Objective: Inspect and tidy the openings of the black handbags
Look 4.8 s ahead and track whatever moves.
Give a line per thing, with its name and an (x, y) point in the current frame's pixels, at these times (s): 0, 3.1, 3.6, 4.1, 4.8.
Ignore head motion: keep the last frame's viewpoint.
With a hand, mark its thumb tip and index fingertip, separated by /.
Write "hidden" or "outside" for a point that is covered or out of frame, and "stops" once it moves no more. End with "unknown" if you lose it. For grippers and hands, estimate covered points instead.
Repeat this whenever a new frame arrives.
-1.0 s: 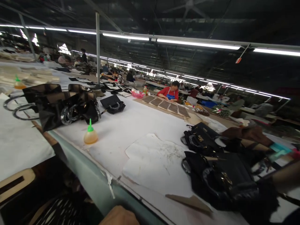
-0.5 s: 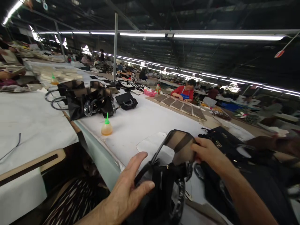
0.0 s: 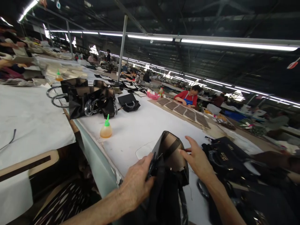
black handbag with tan inner rim: (166, 180) (175, 178) (178, 184) (175, 181) (168, 184)
left hand: (152, 177)/(154, 154) (157, 193)/(156, 179) (168, 161)/(155, 139) (163, 147)/(169, 148) (159, 159)/(166, 151)
right hand: (181, 149)/(184, 136) (162, 171)/(159, 160) (193, 197)/(207, 185) (198, 195)/(193, 179) (198, 185)/(188, 167)

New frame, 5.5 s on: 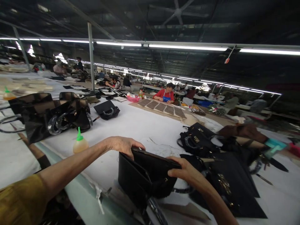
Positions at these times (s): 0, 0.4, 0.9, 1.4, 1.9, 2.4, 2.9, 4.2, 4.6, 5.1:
black handbag with tan inner rim: (148, 178) (147, 177) (147, 177) (147, 176) (146, 177) (146, 176) (145, 177) (145, 186) (146, 184) (144, 184)
left hand: (131, 161)/(144, 152) (135, 159)/(143, 156) (137, 158)/(143, 156) (138, 156)/(142, 155) (139, 155)/(142, 154) (138, 155)/(141, 155) (138, 155)/(141, 155) (141, 160)/(142, 156) (143, 156)/(143, 154) (136, 150)/(140, 144)
right hand: (170, 172)/(163, 164) (171, 168)/(164, 158) (169, 161)/(168, 164) (169, 160)/(169, 164) (167, 158)/(163, 156) (166, 159)/(163, 159) (159, 153)/(163, 160) (154, 158)/(159, 168) (150, 154)/(153, 157) (146, 149)/(147, 155)

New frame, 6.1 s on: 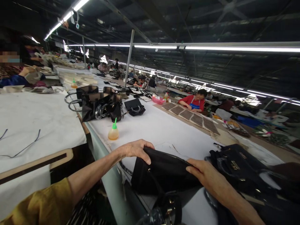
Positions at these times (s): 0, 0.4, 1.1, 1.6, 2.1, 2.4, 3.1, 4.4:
black handbag with tan inner rim: (165, 176) (163, 177) (168, 172) (166, 169) (163, 167) (162, 165) (163, 167) (164, 168)
left hand: (150, 165)/(154, 155) (149, 146)/(151, 156) (155, 144)/(152, 149) (155, 143)/(147, 147) (155, 142)/(146, 146) (154, 139)/(148, 148) (156, 146)/(156, 148) (155, 148)/(156, 151)
right hand: (189, 167)/(191, 174) (187, 166)/(188, 173) (190, 168)/(189, 172) (184, 160)/(181, 153) (162, 145)/(167, 152) (160, 144)/(167, 149) (161, 144)/(167, 149) (170, 149)/(167, 152)

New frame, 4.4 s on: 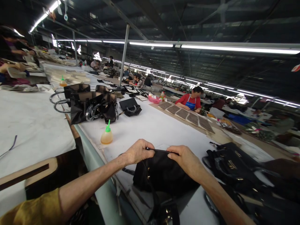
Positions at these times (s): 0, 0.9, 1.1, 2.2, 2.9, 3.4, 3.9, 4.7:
black handbag with tan inner rim: (164, 178) (165, 186) (163, 188) (160, 191) (163, 196) (168, 190) (168, 189) (168, 193)
left hand: (154, 155)/(155, 158) (162, 159)/(156, 161) (160, 161)/(153, 163) (162, 158)/(158, 158) (163, 156)/(162, 161) (153, 152)/(153, 150) (161, 150)/(159, 151) (167, 158)/(166, 152)
right hand: (170, 156)/(167, 158) (183, 158)/(179, 148) (179, 167)/(175, 151) (166, 155)/(167, 158) (171, 153)/(167, 156) (171, 158)/(165, 151) (167, 151)/(168, 157) (187, 182)/(186, 179)

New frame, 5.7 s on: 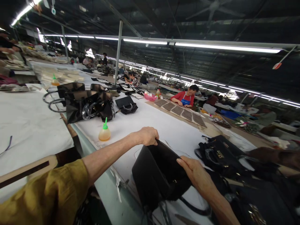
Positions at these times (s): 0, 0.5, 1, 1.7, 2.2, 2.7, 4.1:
black handbag with tan inner rim: (159, 176) (162, 175) (178, 152) (150, 172) (160, 171) (166, 167) (163, 182)
left hand: (158, 145)/(157, 143) (164, 135)/(158, 141) (149, 147)/(149, 131) (150, 143)/(155, 137) (168, 149)/(164, 141) (154, 155)/(159, 136) (153, 155)/(160, 152)
right hand: (182, 160)/(184, 169) (168, 174)/(171, 172) (209, 158)/(212, 157) unknown

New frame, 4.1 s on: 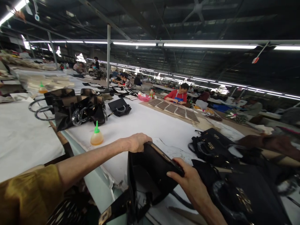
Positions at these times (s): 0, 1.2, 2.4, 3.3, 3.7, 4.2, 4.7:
left hand: (142, 151)/(150, 148) (145, 151)/(148, 150) (148, 156)/(144, 154) (145, 148)/(143, 148) (146, 145)/(149, 146) (149, 145)/(150, 145) (149, 146)/(150, 145)
right hand: (171, 171)/(172, 164) (173, 162)/(171, 160) (170, 161)/(172, 157) (165, 154)/(167, 161) (164, 154)/(169, 162) (164, 154)/(169, 163) (163, 153)/(168, 159)

